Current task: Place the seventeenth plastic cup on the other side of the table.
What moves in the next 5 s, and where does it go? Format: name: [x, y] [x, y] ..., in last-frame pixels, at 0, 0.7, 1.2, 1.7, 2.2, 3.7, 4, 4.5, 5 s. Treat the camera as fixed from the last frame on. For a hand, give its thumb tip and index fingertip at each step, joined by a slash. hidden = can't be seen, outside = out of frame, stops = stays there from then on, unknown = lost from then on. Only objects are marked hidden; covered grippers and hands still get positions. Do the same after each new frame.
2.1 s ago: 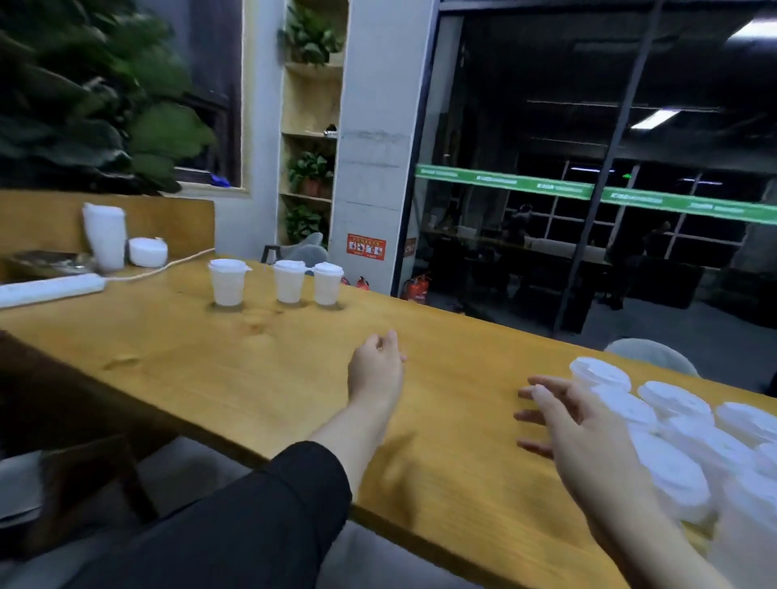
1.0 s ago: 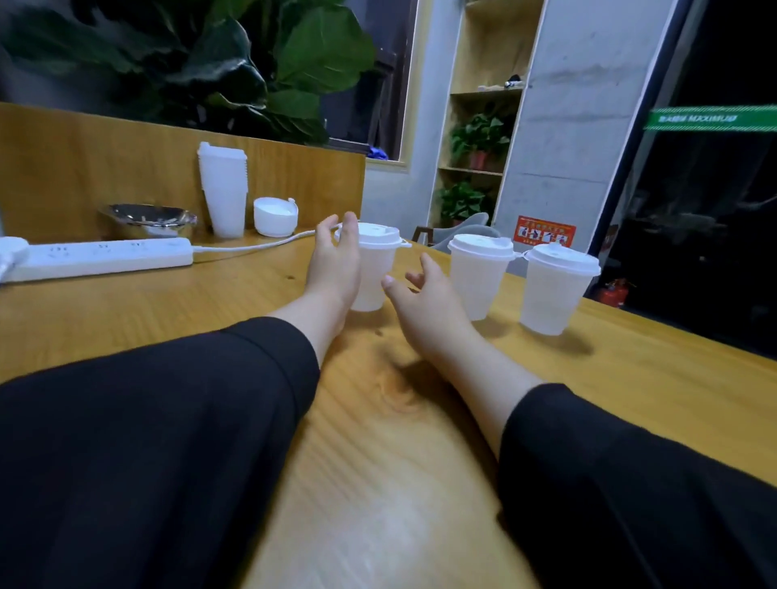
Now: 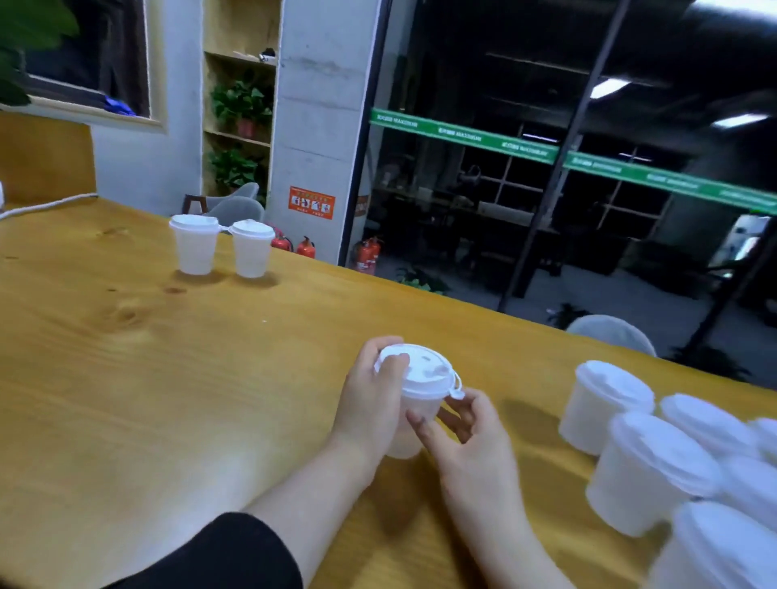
translucent plastic cup with white lid: [414, 398] [451, 445] [443, 447] [446, 449] [438, 447] outside outside outside outside
left hand: [403, 359]/[412, 342] [439, 384]/[452, 381] [444, 391]/[454, 384] [442, 385]/[454, 382] [404, 363]/[425, 412] [662, 538]/outside [591, 521]/[608, 533] outside/[692, 307] outside
right hand: [406, 421]/[432, 397] [502, 414]/[494, 419] [489, 430]/[480, 411] [478, 431]/[480, 421] [403, 432]/[431, 369] outside/[685, 441] [651, 552]/[624, 413] outside/[732, 433] outside

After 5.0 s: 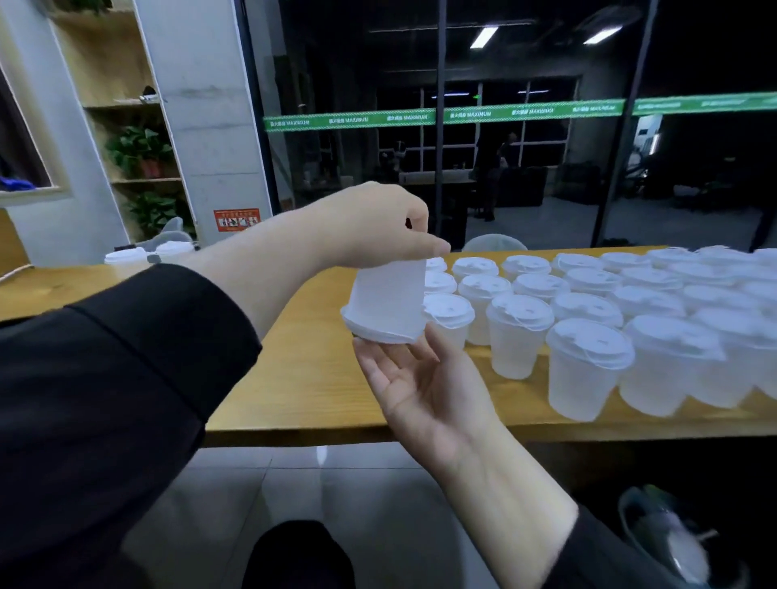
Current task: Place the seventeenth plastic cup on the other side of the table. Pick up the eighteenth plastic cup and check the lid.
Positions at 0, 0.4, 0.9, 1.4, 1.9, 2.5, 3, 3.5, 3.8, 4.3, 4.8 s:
translucent plastic cup with white lid: [388, 299] [456, 314] [482, 364] [491, 360] stops
translucent plastic cup with white lid: [126, 257] [126, 257] [126, 257] [126, 257] [126, 257] [126, 257] [122, 273] [181, 274] [264, 292] [275, 300] [274, 302]
left hand: [447, 241]/[412, 244] [447, 301]/[430, 294] [443, 325]/[473, 338] [380, 299]/[402, 315] [120, 262]/[134, 259] [102, 272]/[95, 274] [101, 259]/[97, 261] [163, 256]/[174, 262] [245, 272]/[249, 275] [264, 272]/[278, 269] [269, 280]/[281, 280]
right hand: [412, 317]/[382, 311] [498, 292]/[473, 295] [472, 346]/[511, 309] [508, 346]/[513, 316] [239, 262]/[236, 263] [143, 273]/[153, 266] [129, 272]/[129, 274] [189, 279]/[185, 272] [272, 299]/[272, 291] [300, 305]/[298, 291] [289, 279]/[283, 282]

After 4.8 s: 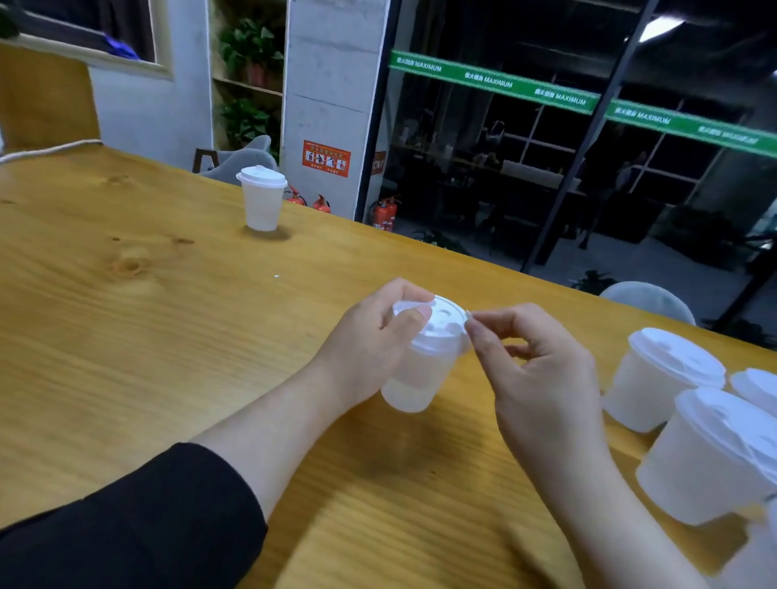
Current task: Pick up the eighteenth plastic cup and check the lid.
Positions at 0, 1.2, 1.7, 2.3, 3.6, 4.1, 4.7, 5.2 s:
translucent plastic cup with white lid: [424, 355] [403, 353] [392, 298] [386, 293] [622, 326] hidden [698, 345] [580, 347]
left hand: [425, 307]/[437, 308] [355, 263]/[394, 294] [392, 281]/[419, 305] [381, 264]/[404, 294] [684, 231]/[608, 234] outside [572, 257]/[576, 286] [513, 283]/[526, 312]
right hand: [472, 326]/[462, 328] [366, 336]/[402, 273] [371, 270]/[382, 219] [388, 248]/[397, 220] [621, 353]/[529, 329] outside/[685, 360] [619, 277]/[620, 293] [548, 293]/[585, 326]

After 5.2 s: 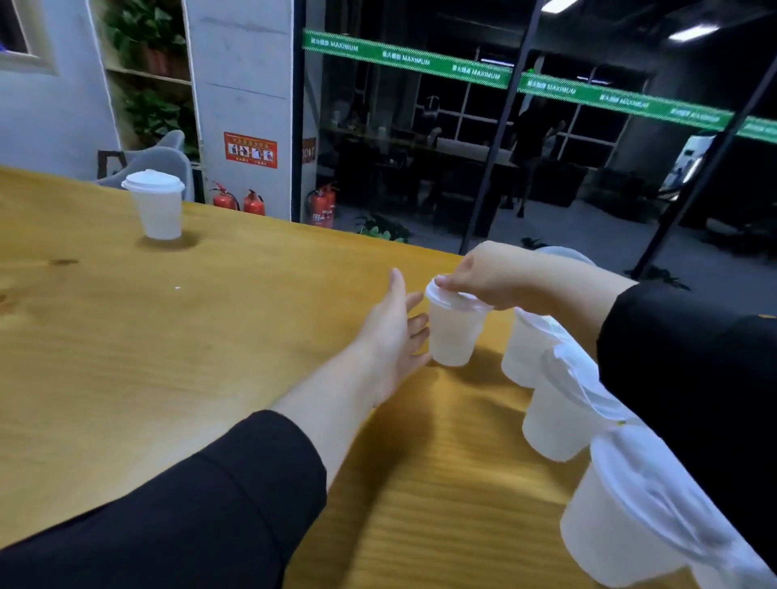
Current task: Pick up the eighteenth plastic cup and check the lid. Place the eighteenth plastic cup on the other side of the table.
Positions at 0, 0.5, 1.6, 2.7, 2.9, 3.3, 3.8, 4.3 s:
translucent plastic cup with white lid: [455, 323] [475, 313] stops
translucent plastic cup with white lid: [158, 204] [158, 204] [153, 203] [329, 383] [324, 395] [329, 396] [329, 405] [327, 408]
left hand: [399, 269]/[424, 294] [374, 262]/[406, 284] [100, 192]/[116, 217] [305, 319]/[336, 329] [318, 332]/[321, 296] [325, 354]/[345, 327] [324, 356]/[352, 333] [323, 351]/[347, 315]
right hand: [435, 274]/[474, 300] [444, 250]/[458, 266] [127, 198]/[171, 167] [397, 391]/[403, 335] [405, 371]/[403, 320] [397, 336]/[389, 339] [373, 346]/[368, 356] [330, 350]/[354, 322]

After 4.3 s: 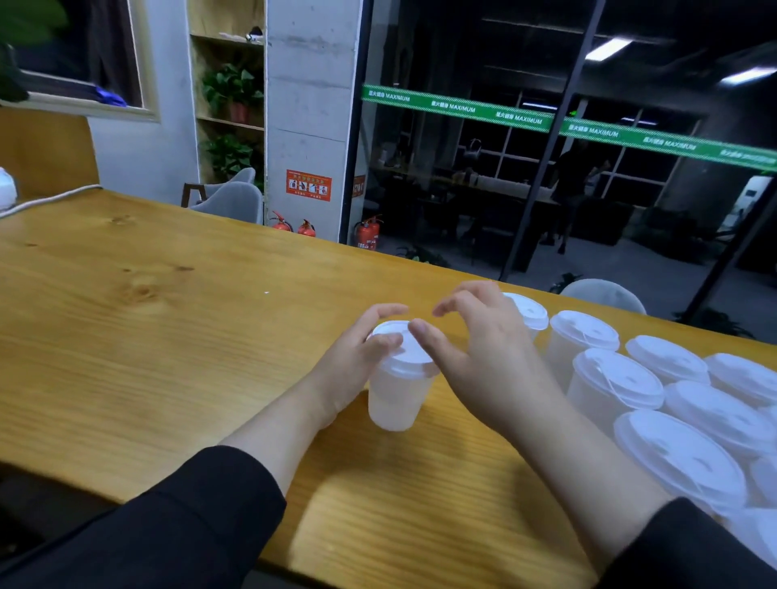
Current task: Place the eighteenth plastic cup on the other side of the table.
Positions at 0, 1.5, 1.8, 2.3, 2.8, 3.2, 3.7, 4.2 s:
translucent plastic cup with white lid: [399, 378] [371, 313] [366, 320] [381, 305] [723, 243] outside [582, 416] [539, 387]
left hand: [402, 331]/[415, 311] [360, 288]/[380, 306] [374, 305]/[401, 325] [361, 278]/[385, 296] [761, 160]/[676, 155] outside [510, 344]/[503, 352] [490, 330]/[502, 347]
right hand: [413, 324]/[423, 313] [360, 277]/[374, 256] [344, 312]/[348, 261] [372, 267]/[400, 235] [684, 297]/[582, 269] outside/[628, 408] [598, 344]/[578, 340] [527, 358]/[549, 349]

